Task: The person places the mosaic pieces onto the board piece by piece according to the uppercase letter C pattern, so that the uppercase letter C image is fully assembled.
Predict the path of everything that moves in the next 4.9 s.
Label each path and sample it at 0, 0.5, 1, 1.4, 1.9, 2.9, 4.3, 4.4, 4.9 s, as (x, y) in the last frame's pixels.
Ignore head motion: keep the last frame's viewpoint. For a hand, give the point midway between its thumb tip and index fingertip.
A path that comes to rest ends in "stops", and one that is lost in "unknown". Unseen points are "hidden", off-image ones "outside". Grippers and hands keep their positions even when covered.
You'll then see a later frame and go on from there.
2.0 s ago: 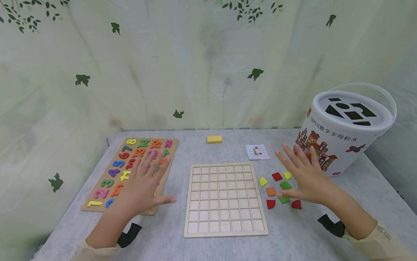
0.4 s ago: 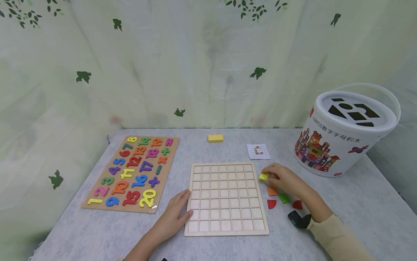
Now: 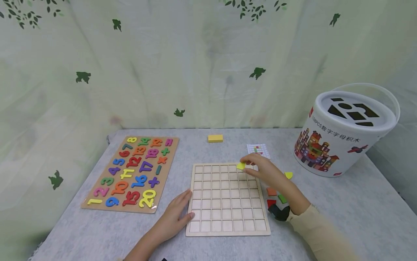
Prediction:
yellow quarter-circle tile: (241, 166) (216, 172) (216, 176) stops
red square tile: (278, 175) (278, 175) (278, 175) (278, 175) (278, 175) (278, 175) (229, 169) (228, 170) (226, 175)
right hand: (235, 167) (210, 171) (209, 175) (210, 176) (223, 164) (269, 174) (223, 169) (221, 170) (220, 176)

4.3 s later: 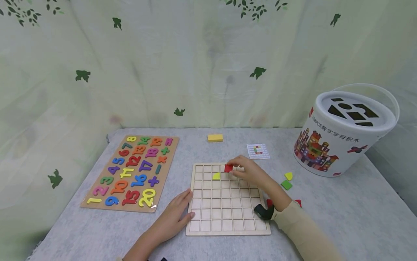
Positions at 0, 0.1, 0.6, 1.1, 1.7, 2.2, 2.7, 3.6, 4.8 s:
yellow quarter-circle tile: (289, 176) (289, 176) (289, 176) (289, 176) (289, 176) (288, 176) (288, 175) (276, 168) (233, 175)
right hand: (223, 168) (221, 170) (220, 175) (219, 175) (227, 169) (262, 166) (278, 173) (267, 167) (226, 174)

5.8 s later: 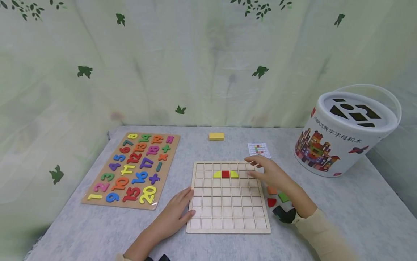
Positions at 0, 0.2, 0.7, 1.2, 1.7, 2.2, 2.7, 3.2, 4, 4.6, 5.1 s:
green square tile: (283, 197) (283, 197) (284, 197) (283, 196) (259, 182) (224, 174) (219, 182) stops
right hand: (239, 166) (254, 172) (274, 196) (274, 197) (251, 182) (217, 175) (211, 183) (210, 182) (234, 170) (273, 181) (277, 183)

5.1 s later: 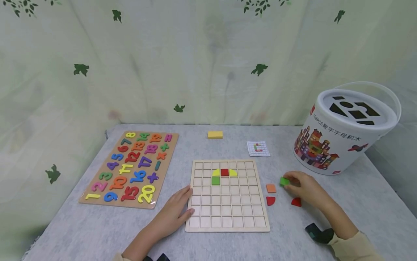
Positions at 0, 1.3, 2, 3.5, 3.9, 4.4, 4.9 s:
green square tile: (285, 181) (219, 191) (216, 190) stops
red quarter-circle tile: (270, 201) (270, 201) (270, 201) (271, 202) (259, 197) (224, 200) (216, 199)
right hand: (276, 182) (212, 191) (209, 190) (264, 203) (251, 199) (218, 201) (209, 200)

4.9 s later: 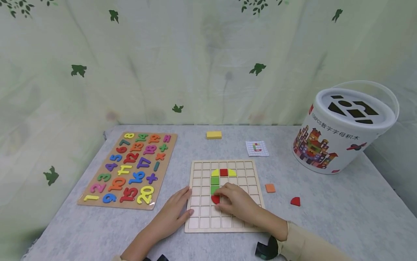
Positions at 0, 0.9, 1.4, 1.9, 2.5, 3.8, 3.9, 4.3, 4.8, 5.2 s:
orange square tile: (270, 188) (270, 188) (270, 188) (271, 192) (236, 198) (225, 199) stops
right hand: (208, 201) (229, 191) (260, 189) (263, 192) (230, 197) (236, 191) (248, 190) (278, 198) (283, 206) (280, 205)

